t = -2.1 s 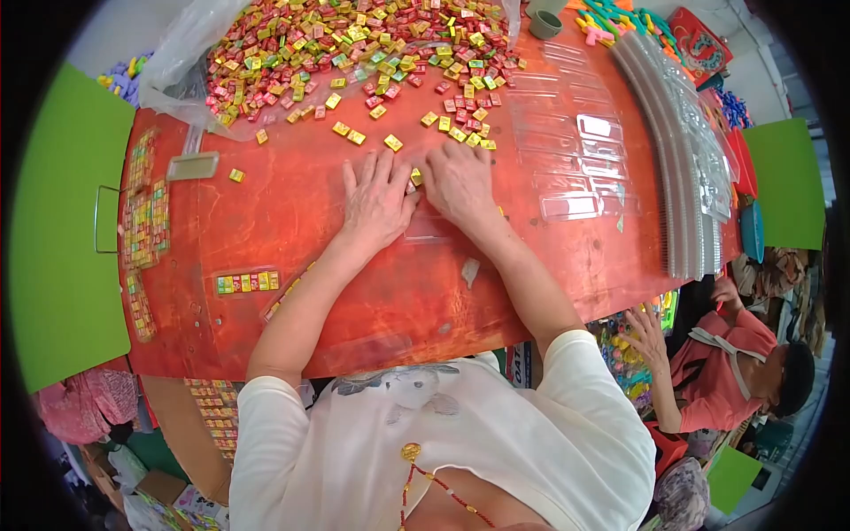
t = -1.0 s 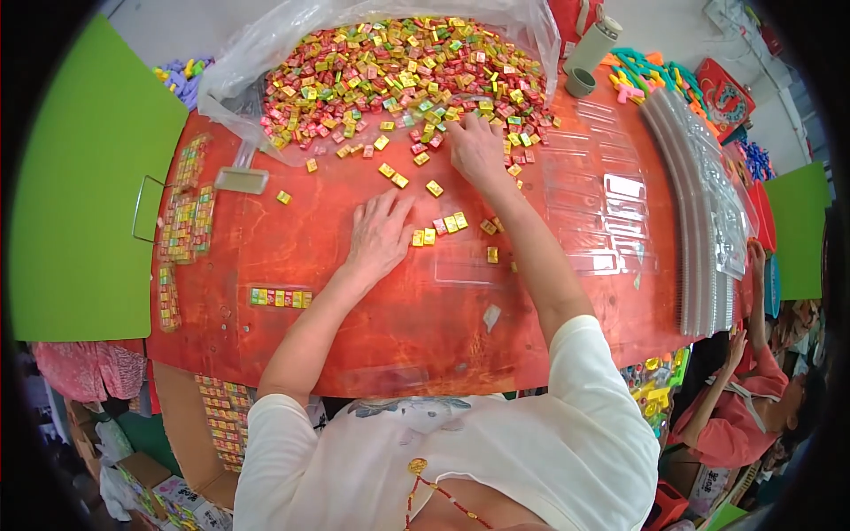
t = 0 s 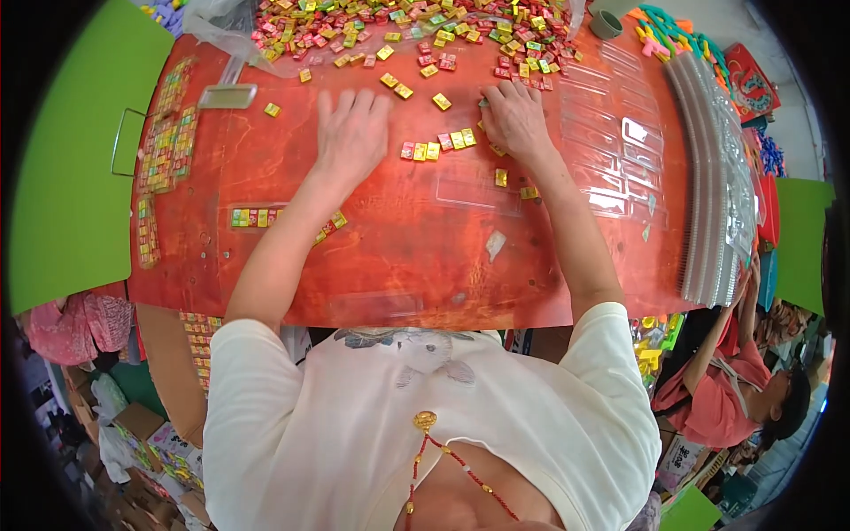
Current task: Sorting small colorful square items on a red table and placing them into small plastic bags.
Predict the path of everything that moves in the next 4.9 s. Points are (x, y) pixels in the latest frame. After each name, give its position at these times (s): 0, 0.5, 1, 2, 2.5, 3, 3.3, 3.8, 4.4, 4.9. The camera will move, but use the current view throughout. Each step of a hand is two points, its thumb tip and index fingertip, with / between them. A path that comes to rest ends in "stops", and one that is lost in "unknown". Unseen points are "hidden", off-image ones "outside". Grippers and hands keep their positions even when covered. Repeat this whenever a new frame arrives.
clear plastic tray: (471, 194) (471, 194) (471, 194) (471, 194) (471, 194) (471, 194) (471, 194) (471, 194) (496, 200) (484, 193)
green wrapped square: (482, 102) (487, 138) (479, 135) (463, 129) (480, 127) hidden hidden hidden (480, 150) (480, 150)
yellow wrapped square: (469, 137) (469, 137) (463, 126) (458, 129) (458, 129) (461, 132) (452, 129) (452, 132) hidden hidden
left hand: (378, 116)/(380, 112) (408, 164)/(406, 132) (424, 148)/(419, 132) (412, 155)/(407, 118) unknown
right hand: (485, 107)/(487, 96) (491, 143)/(487, 125) (475, 133)/(467, 123) (477, 145)/(479, 116) (485, 130)/(480, 112) (464, 147)/(455, 123) (461, 140)/(459, 120) (455, 140)/(455, 127) (511, 207)/(519, 182) (489, 210)/(485, 193)

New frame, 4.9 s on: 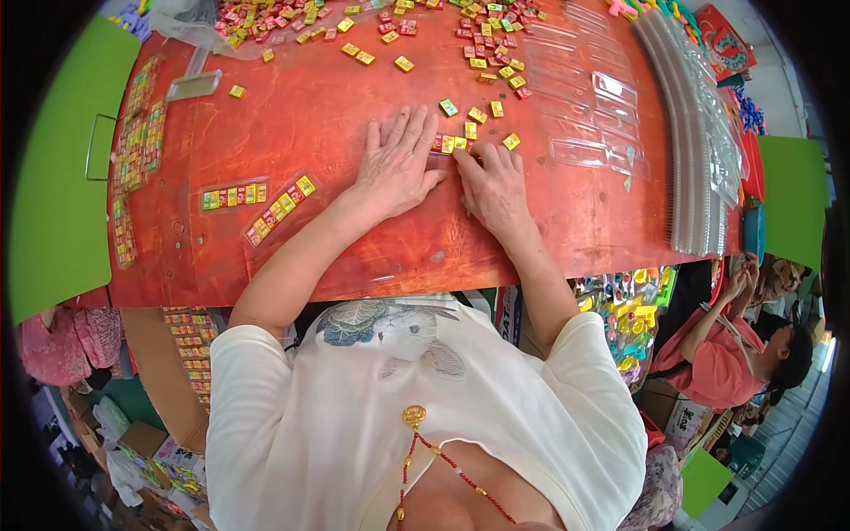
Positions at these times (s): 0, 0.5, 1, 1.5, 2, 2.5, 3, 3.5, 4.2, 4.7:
clear plastic tray: (454, 147) (452, 145) (468, 149) (457, 146) (350, 124) (236, 151) (233, 189) (226, 199) (223, 197) (163, 198)
clear tray filled with colorful squares: (234, 196) (234, 196) (234, 196) (234, 196) (234, 196) (234, 196) (234, 196) (229, 200) (228, 196) (160, 201)
clear tray filled with colorful squares: (280, 210) (280, 210) (280, 210) (280, 210) (280, 210) (280, 210) (280, 210) (268, 224) (222, 197) (160, 202)
left hand: (436, 174)/(431, 115) (433, 169)/(422, 107) (439, 176)/(435, 118) (423, 164)/(433, 122) (337, 148)/(336, 113) (219, 174)/(222, 142) (211, 212)/(213, 175) (237, 232)/(206, 187) (251, 210)/(226, 169) (179, 215)/(158, 210)
right hand: (463, 168)/(456, 150) (466, 168)/(452, 143) (503, 166)/(504, 146) (482, 176)/(484, 155) (490, 174)/(486, 155) (492, 172)/(486, 153) (472, 176)/(470, 151) (321, 215)/(291, 186) (264, 191)/(236, 166) (342, 178)/(322, 143)

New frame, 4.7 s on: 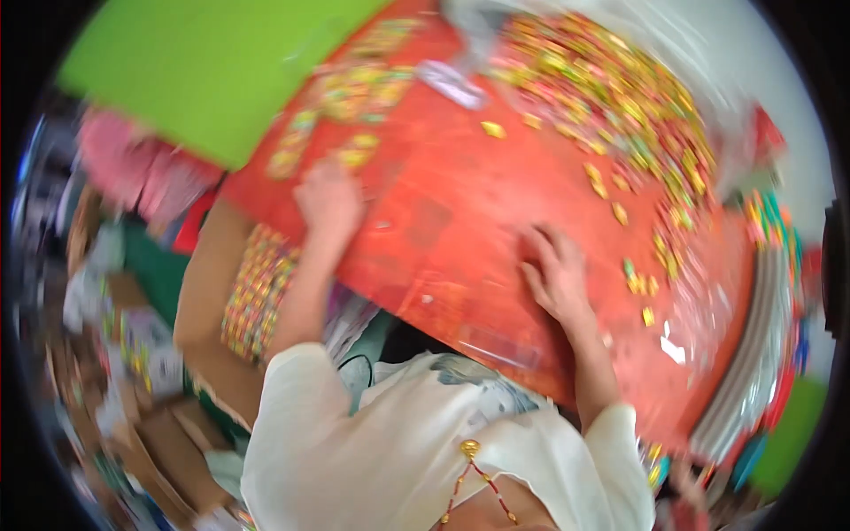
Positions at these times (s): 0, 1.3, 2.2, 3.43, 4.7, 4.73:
clear plastic tray: (352, 155) (326, 163) stops
clear tray filled with colorful squares: (352, 157) (367, 165) hidden hidden hidden hidden
clear plastic tray: hidden (645, 239) (659, 257) (562, 278) (585, 256) (587, 257)
clear plastic tray: hidden hidden (657, 364) (557, 307) (563, 299) (567, 301)
clear plastic tray: hidden hidden hidden (707, 336) (556, 331) (556, 330)
left hand: (350, 180)/(332, 159) (586, 248)/(612, 229) (649, 259)/(652, 248) (517, 356)/(560, 330) (539, 299)/(577, 285) (548, 290)/(582, 276)
right hand: (528, 266)/(533, 230) (646, 245)/(661, 232) (630, 330)/(652, 316) (693, 342)/(709, 342) (548, 350)/(572, 325) (561, 342)/(584, 317)

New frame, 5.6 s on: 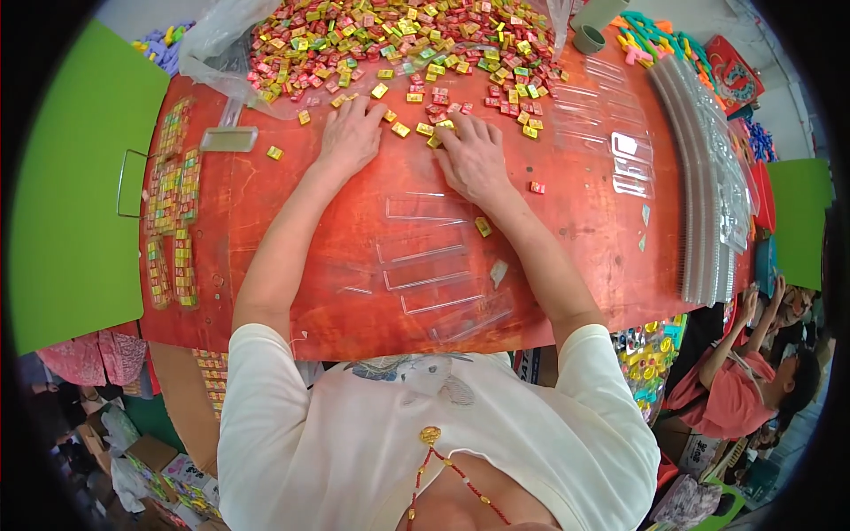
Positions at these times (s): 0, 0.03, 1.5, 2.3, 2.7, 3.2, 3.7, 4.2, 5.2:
left hand: (379, 128)/(383, 106) (379, 129)/(383, 109) (353, 145)/(349, 119) (370, 166)/(368, 152) (377, 152)/(374, 131) (416, 104)/(415, 94) (411, 109)/(410, 99) (366, 135)/(356, 132) (405, 162)/(402, 135)
right hand: (441, 152)/(439, 133) (439, 152)/(437, 135) (437, 145)/(439, 128) (445, 115)/(451, 103) (414, 150)/(418, 134) (451, 134)/(457, 119) (447, 181)/(453, 163) (440, 125)/(451, 115) (433, 153)/(434, 137)

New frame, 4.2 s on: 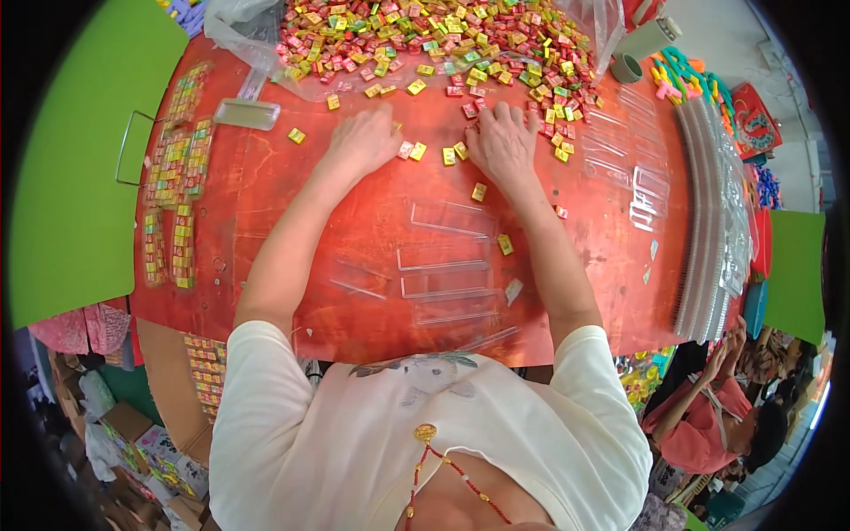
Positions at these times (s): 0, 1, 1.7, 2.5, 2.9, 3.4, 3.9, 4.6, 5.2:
row of red and yellow wrapped squares: (433, 153) (440, 152) (449, 151) (446, 147) (426, 149) (426, 149) (420, 148) (421, 146) (400, 146)
left hand: (394, 130)/(382, 125) (430, 164)/(430, 136) (442, 166)/(441, 132) (439, 159)/(440, 127) (404, 152)/(406, 106) (393, 164)/(403, 116) (396, 156)/(399, 134) (399, 161)/(399, 122) (364, 159)/(365, 126)
right hand: (470, 132)/(483, 123) (460, 159)/(464, 144) (475, 96)/(485, 96) (457, 136)/(466, 139) (469, 138)/(477, 128) (469, 117)/(474, 106) (440, 134)/(453, 123) (467, 145)/(471, 123) (440, 120)/(453, 119)

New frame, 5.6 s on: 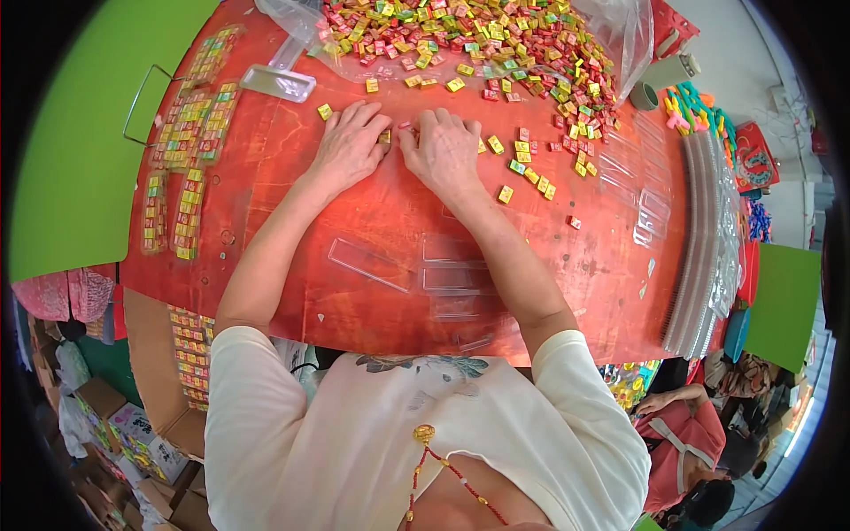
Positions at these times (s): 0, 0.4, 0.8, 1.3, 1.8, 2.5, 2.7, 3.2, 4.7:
row of red and yellow wrapped squares: (404, 131) (425, 138) (428, 139) (390, 131) (404, 131) (444, 143) (442, 142) (458, 150) (470, 201)
left hand: (379, 143)/(385, 119) (384, 151)/(385, 117) (386, 141)/(388, 116) (375, 145)/(366, 130) (390, 143)/(382, 123) (424, 153)/(419, 128) (425, 152)/(422, 134) (439, 160)/(440, 141) (443, 224)/(452, 170)
right hand: (406, 133)/(423, 131) (461, 150)/(464, 129) (461, 154)/(463, 131) (395, 136)/(406, 122) (420, 143)/(420, 122) (466, 158)/(467, 131) (458, 153)/(458, 131) (473, 161)/(478, 150) (495, 219)/(492, 201)

